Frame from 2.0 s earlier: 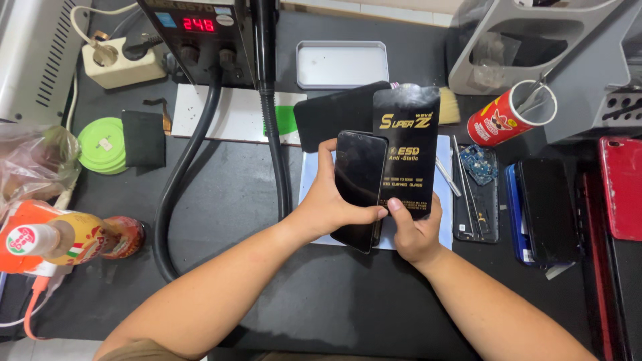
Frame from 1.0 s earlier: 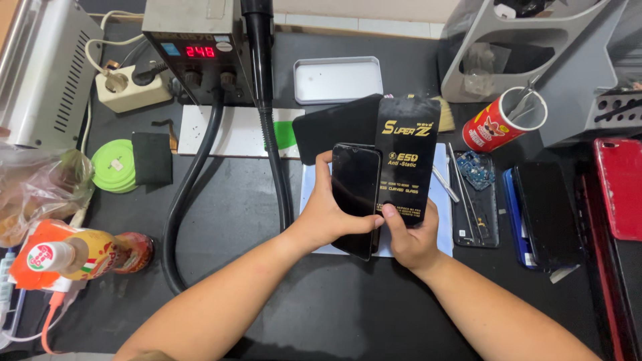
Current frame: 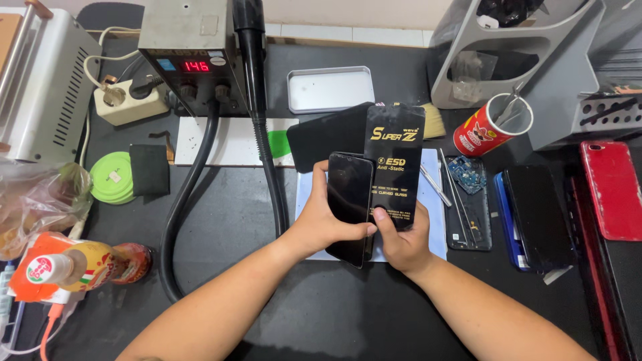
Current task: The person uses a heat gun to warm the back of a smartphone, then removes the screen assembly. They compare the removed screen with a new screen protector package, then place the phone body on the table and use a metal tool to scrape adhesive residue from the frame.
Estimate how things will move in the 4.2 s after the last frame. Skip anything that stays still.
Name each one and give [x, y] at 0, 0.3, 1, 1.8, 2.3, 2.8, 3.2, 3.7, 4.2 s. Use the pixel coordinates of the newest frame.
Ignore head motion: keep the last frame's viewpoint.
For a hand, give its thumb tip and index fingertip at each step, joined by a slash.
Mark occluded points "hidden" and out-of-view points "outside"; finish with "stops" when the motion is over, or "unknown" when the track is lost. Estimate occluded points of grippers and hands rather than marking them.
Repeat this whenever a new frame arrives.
black Super Z screen protector sheet: [393, 167] [393, 167] [392, 169] [392, 170] [382, 169] [378, 167] [380, 164] [383, 159] [391, 157]
left hand: [372, 228]/[345, 165] [372, 227]/[345, 165] [369, 225]/[343, 164] [369, 224]/[342, 156] [372, 229]/[349, 160] [357, 198]/[358, 168] [324, 169]/[358, 171] [324, 166]/[361, 170] [377, 228]/[337, 150]

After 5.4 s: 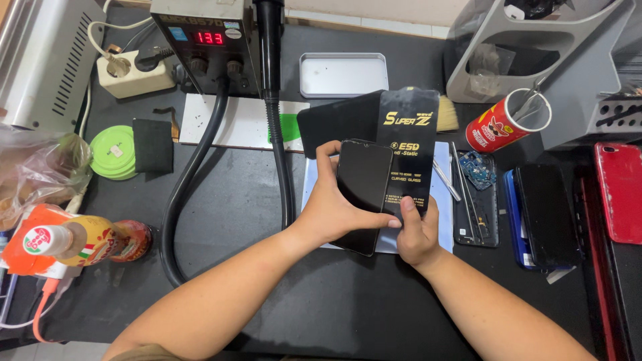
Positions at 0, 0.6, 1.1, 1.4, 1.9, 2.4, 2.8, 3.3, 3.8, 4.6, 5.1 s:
black smartphone with back removed: [360, 195] [360, 197] [352, 190] [339, 184] [313, 170] [318, 174] [323, 176] [326, 171] [338, 190] [352, 213] [339, 193]
black Super Z screen protector sheet: [406, 152] [446, 152] [444, 158] [394, 164] [394, 198] [380, 207] [374, 211] [354, 216] [451, 154] [435, 148] [430, 143]
left hand: [394, 222]/[347, 145] [386, 212]/[347, 156] [374, 201]/[339, 140] [363, 196]/[323, 127] [337, 181]/[290, 126] [347, 191]/[296, 128] [346, 192]/[300, 124] [296, 152]/[323, 127] [313, 149]/[362, 145] [360, 173]/[391, 195] [316, 145]/[377, 151]
right hand: [407, 201]/[388, 191] [433, 205]/[403, 202] [425, 206]/[404, 183] [414, 209]/[391, 190] [381, 237]/[349, 229] [370, 244]/[341, 240] [367, 243]/[341, 241] [348, 237]/[352, 191] [426, 203]/[405, 159] [420, 191]/[397, 167] [413, 187]/[405, 176]

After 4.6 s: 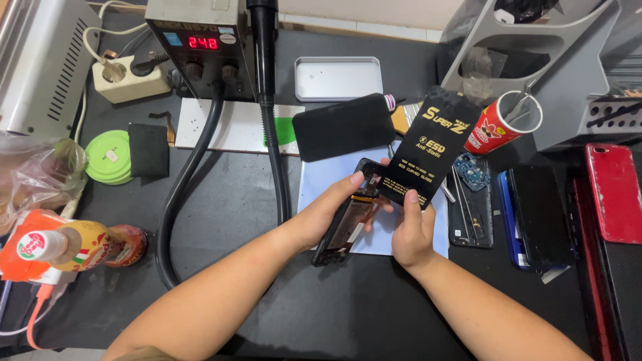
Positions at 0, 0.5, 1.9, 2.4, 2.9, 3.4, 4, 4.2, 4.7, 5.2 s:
black smartphone with back removed: [348, 213] [335, 193] [354, 215] [355, 212] [333, 190] [340, 193] [341, 191] [332, 188] [340, 192] [330, 187]
black Super Z screen protector sheet: [429, 147] [425, 143] [378, 162] stops
left hand: [356, 173]/[386, 194] [311, 145]/[372, 151] [362, 169]/[396, 194] [362, 170]/[396, 192] [302, 140]/[359, 150] [311, 152]/[361, 161] [313, 157]/[358, 163] [296, 148]/[343, 148] [307, 154]/[359, 161] [289, 142]/[346, 141]
right hand: [415, 190]/[393, 166] [409, 187]/[400, 175] [397, 180]/[398, 178] [399, 180]/[400, 178] [388, 192]/[395, 176] [371, 210]/[377, 188] [353, 226]/[353, 196] [354, 228]/[351, 202] [354, 232]/[360, 196] [362, 224]/[372, 191]

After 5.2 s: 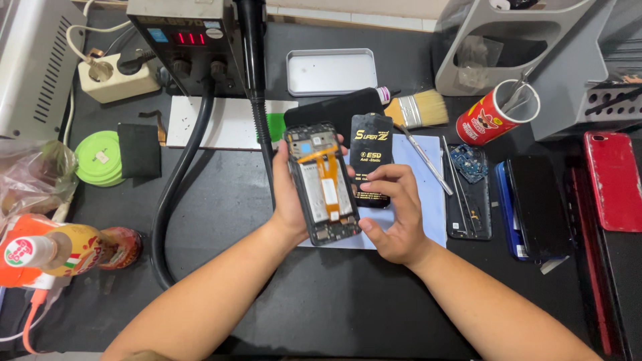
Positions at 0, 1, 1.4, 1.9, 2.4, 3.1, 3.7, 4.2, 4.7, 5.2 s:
black smartphone with back removed: [324, 185] [322, 181] [327, 177] [328, 176] [330, 179] [340, 175] [347, 187] [339, 192] [322, 181] [315, 179]
left hand: [281, 140]/[339, 137] [279, 147]/[337, 150] [288, 153]/[342, 151] [289, 154]/[344, 153] [297, 160]/[349, 146] [329, 167]/[331, 122] [285, 150]/[341, 125] [272, 145]/[339, 152] [258, 152]/[326, 153] [246, 156]/[320, 142]
right hand: [357, 222]/[366, 188] [333, 253]/[350, 186] [331, 246]/[352, 178] [335, 233]/[354, 177] [336, 235]/[350, 179] [353, 235]/[367, 181] [408, 214]/[336, 182] [391, 201]/[333, 202] [346, 233]/[358, 184] [339, 228]/[352, 189]

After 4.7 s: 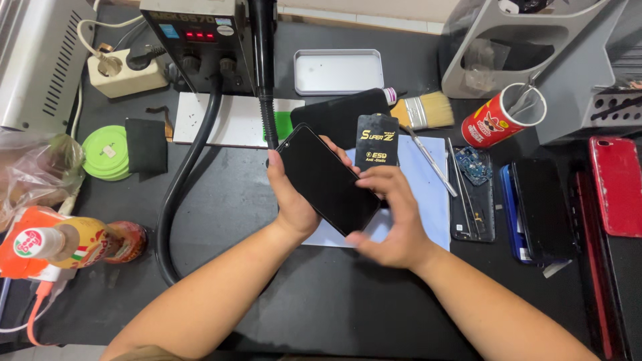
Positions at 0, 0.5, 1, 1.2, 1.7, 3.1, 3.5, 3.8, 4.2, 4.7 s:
black smartphone with back removed: [328, 180] [321, 178] [324, 177] [325, 177] [324, 176] [328, 178] [328, 178] [328, 173] [327, 179] [346, 192]
black Super Z screen protector sheet: [377, 158] [377, 158] [377, 158] [377, 158] [377, 158] [377, 158] [377, 158] [377, 158] [376, 158] [450, 91]
left hand: [266, 150]/[332, 153] [253, 154]/[327, 142] [258, 151]/[328, 139] [263, 153]/[330, 139] [268, 154]/[332, 141] [273, 141]/[340, 142] [274, 139]/[343, 139] [275, 136]/[340, 136] [275, 137]/[346, 140] [309, 139]/[377, 165]

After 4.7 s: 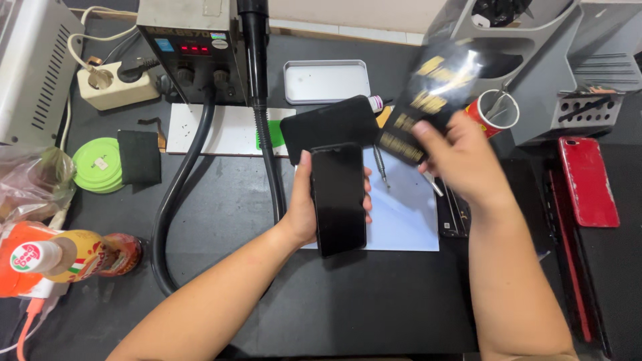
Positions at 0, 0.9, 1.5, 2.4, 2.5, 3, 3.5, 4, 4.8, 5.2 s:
black smartphone with back removed: [339, 200] [352, 223] [349, 215] [340, 204] [342, 205] [345, 205] [350, 207] [350, 209] [342, 200] [342, 202]
black Super Z screen protector sheet: [430, 103] [397, 116] [413, 110] [384, 125] [382, 126] [382, 127] [385, 132] [385, 132] [376, 146] [374, 147]
left hand: [301, 150]/[367, 173] [338, 166]/[388, 211] [324, 158]/[386, 196] [313, 155]/[369, 172] [319, 157]/[369, 171] [339, 172]/[367, 172] [345, 165]/[373, 171] [344, 171]/[372, 174] [332, 162]/[354, 167] [332, 163]/[353, 168]
right hand: [413, 132]/[413, 128] [375, 168]/[375, 147] [389, 159]/[388, 139] [395, 165]/[383, 153] [391, 161]/[381, 152] [379, 161]/[378, 155] [381, 163]/[381, 151] [379, 165]/[379, 149] [372, 174]/[366, 148] [372, 172]/[367, 144]

